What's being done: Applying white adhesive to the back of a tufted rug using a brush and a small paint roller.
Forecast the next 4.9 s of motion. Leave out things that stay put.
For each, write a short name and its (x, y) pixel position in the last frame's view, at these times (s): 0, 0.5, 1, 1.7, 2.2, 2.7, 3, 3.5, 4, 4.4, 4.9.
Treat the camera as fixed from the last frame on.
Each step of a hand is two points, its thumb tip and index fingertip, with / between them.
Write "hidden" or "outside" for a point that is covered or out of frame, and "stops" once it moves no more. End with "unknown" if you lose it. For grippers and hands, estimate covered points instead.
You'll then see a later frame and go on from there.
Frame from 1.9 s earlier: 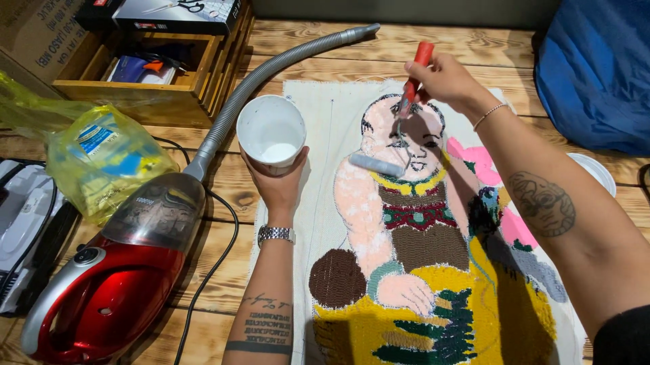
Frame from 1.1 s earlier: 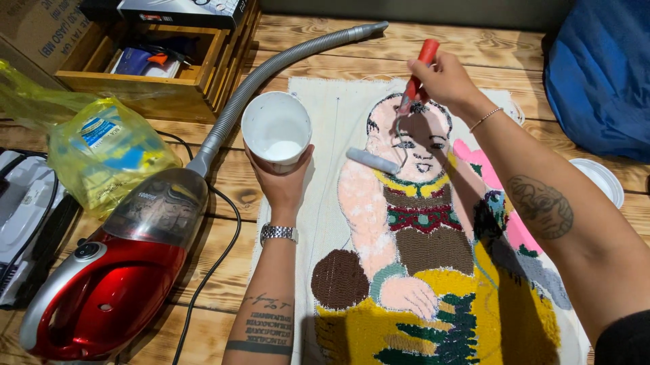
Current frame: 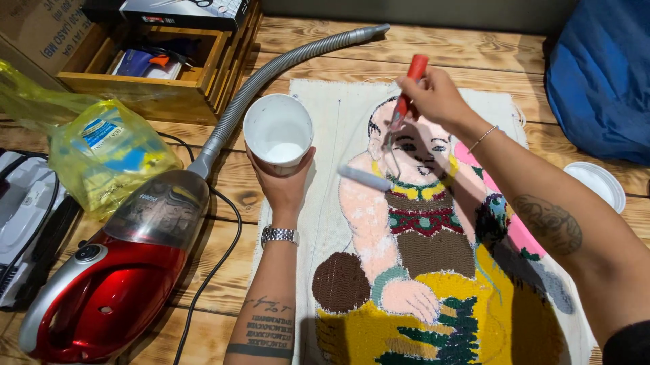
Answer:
small paint roller with red handle: (395, 122) (391, 124) (396, 118) (389, 123) (389, 128) (387, 167) (398, 154) (406, 167) (418, 175) (416, 184) (407, 192)
right hand: (399, 79)/(406, 91) (392, 82)/(398, 94) (397, 75)/(403, 87) (380, 82)/(391, 94) (379, 87)/(388, 98) (373, 129)/(382, 143) (389, 116)/(397, 126) (395, 127)/(402, 134) (403, 135)/(410, 140) (399, 146)/(406, 153) (389, 155)/(396, 161)

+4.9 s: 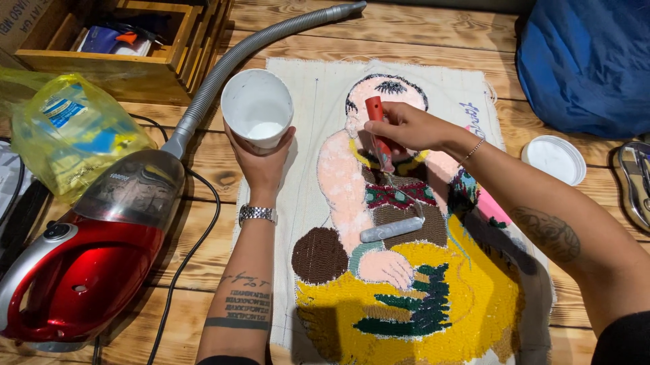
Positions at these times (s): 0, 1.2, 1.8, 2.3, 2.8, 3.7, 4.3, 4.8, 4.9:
white plastic glue tub: (258, 109) (339, 158) (333, 175) (328, 172) (322, 174) (320, 188) (317, 178) (300, 169) (300, 167)
small paint roller with red handle: (386, 162) (420, 146) (390, 196) (375, 198) (363, 203) (345, 217) (348, 206) stops
left hand: (298, 134)/(228, 110) (335, 180)/(302, 132) (344, 198)/(294, 147) (343, 195)/(287, 153) (342, 202)/(285, 158) (315, 223)/(289, 159) (317, 207)/(281, 152) (306, 201)/(262, 148) (311, 198)/(262, 148)
right hand: (368, 126)/(376, 132) (493, 102)/(483, 108) (438, 222)/(437, 194) (415, 229)/(408, 199) (399, 235)/(391, 201) (377, 250)/(366, 219) (381, 234)/(370, 220) (386, 242)/(375, 221) (388, 243)/(378, 222)

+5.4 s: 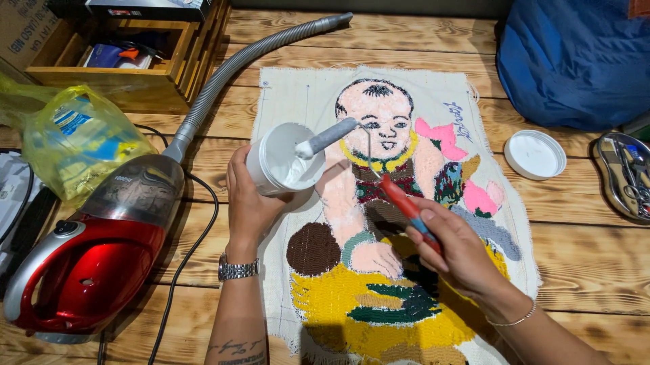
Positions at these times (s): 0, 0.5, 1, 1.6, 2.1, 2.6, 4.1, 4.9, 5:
white plastic glue tub: (285, 159) (277, 152) (276, 152) (277, 150) (275, 150) stops
small paint roller with red handle: (386, 182) (451, 198) (427, 191) (452, 193) (473, 196) (484, 191) (423, 163) (433, 205) (430, 203)
left hand: (299, 194)/(250, 145) (299, 182)/(243, 143) (300, 183)/(242, 144) (300, 180)/(243, 142) stops
right hand: (426, 213)/(404, 203) (490, 224)/(470, 215) (458, 216)/(442, 210) (489, 219)/(469, 212) (513, 223)/(493, 216) (520, 218)/(501, 216) (458, 184)/(442, 179) (473, 229)/(453, 221) (466, 228)/(446, 220)

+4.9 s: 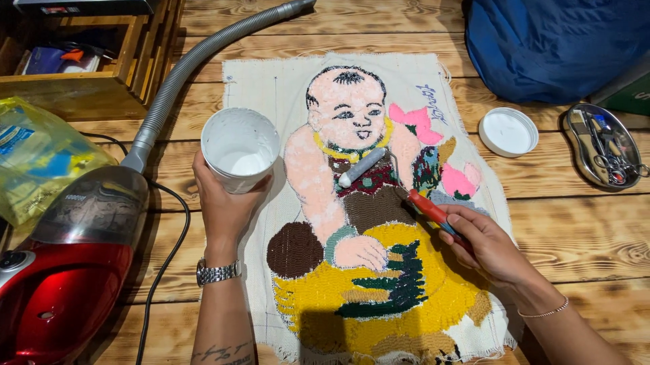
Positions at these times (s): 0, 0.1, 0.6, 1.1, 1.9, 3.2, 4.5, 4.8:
small paint roller with red handle: (412, 196) (410, 194) (410, 202) (426, 198) (425, 193) (465, 188) (430, 213) (431, 224)
right hand: (453, 217)/(433, 211) (447, 217)/(426, 210) (447, 225)/(428, 219) (465, 221)/(446, 217) (461, 215)/(445, 212) (501, 221)/(487, 213) (467, 249)/(459, 214) (465, 260)/(456, 228)

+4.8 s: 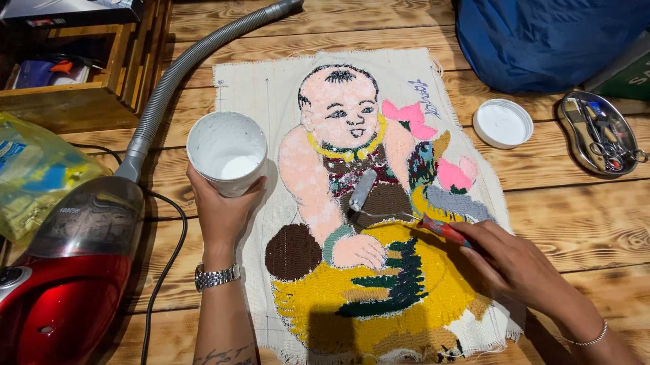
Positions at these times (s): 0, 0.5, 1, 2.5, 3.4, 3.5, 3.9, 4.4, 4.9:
small paint roller with red handle: (425, 221) (448, 222) (429, 247) (464, 257) (435, 255) (439, 254) (417, 249) (431, 229) (472, 206)
right hand: (459, 256)/(449, 224) (482, 258)/(475, 222) (471, 279)/(463, 249) (510, 286)/(496, 251) (495, 275)/(465, 250) (497, 272)/(464, 248) (478, 264)/(442, 235) (481, 242)/(453, 215) (524, 214)/(491, 190)

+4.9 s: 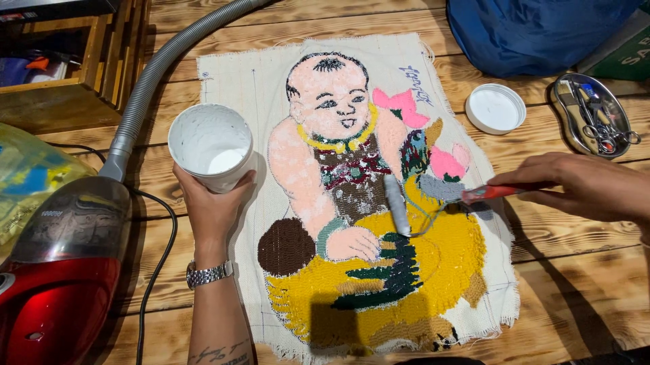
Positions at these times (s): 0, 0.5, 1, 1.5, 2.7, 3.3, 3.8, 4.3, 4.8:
small paint roller with red handle: (465, 196) (417, 197) (411, 192) (405, 160) (380, 156) (379, 152) (370, 150) (441, 139) (414, 139)
right hand: (517, 202)/(484, 179) (451, 203)/(435, 186) (440, 193)/(431, 176) (431, 159)/(432, 151) (398, 157)/(401, 153) (403, 151)/(400, 148) (391, 153)/(399, 148) (469, 139)/(471, 141) (438, 141)/(442, 139)

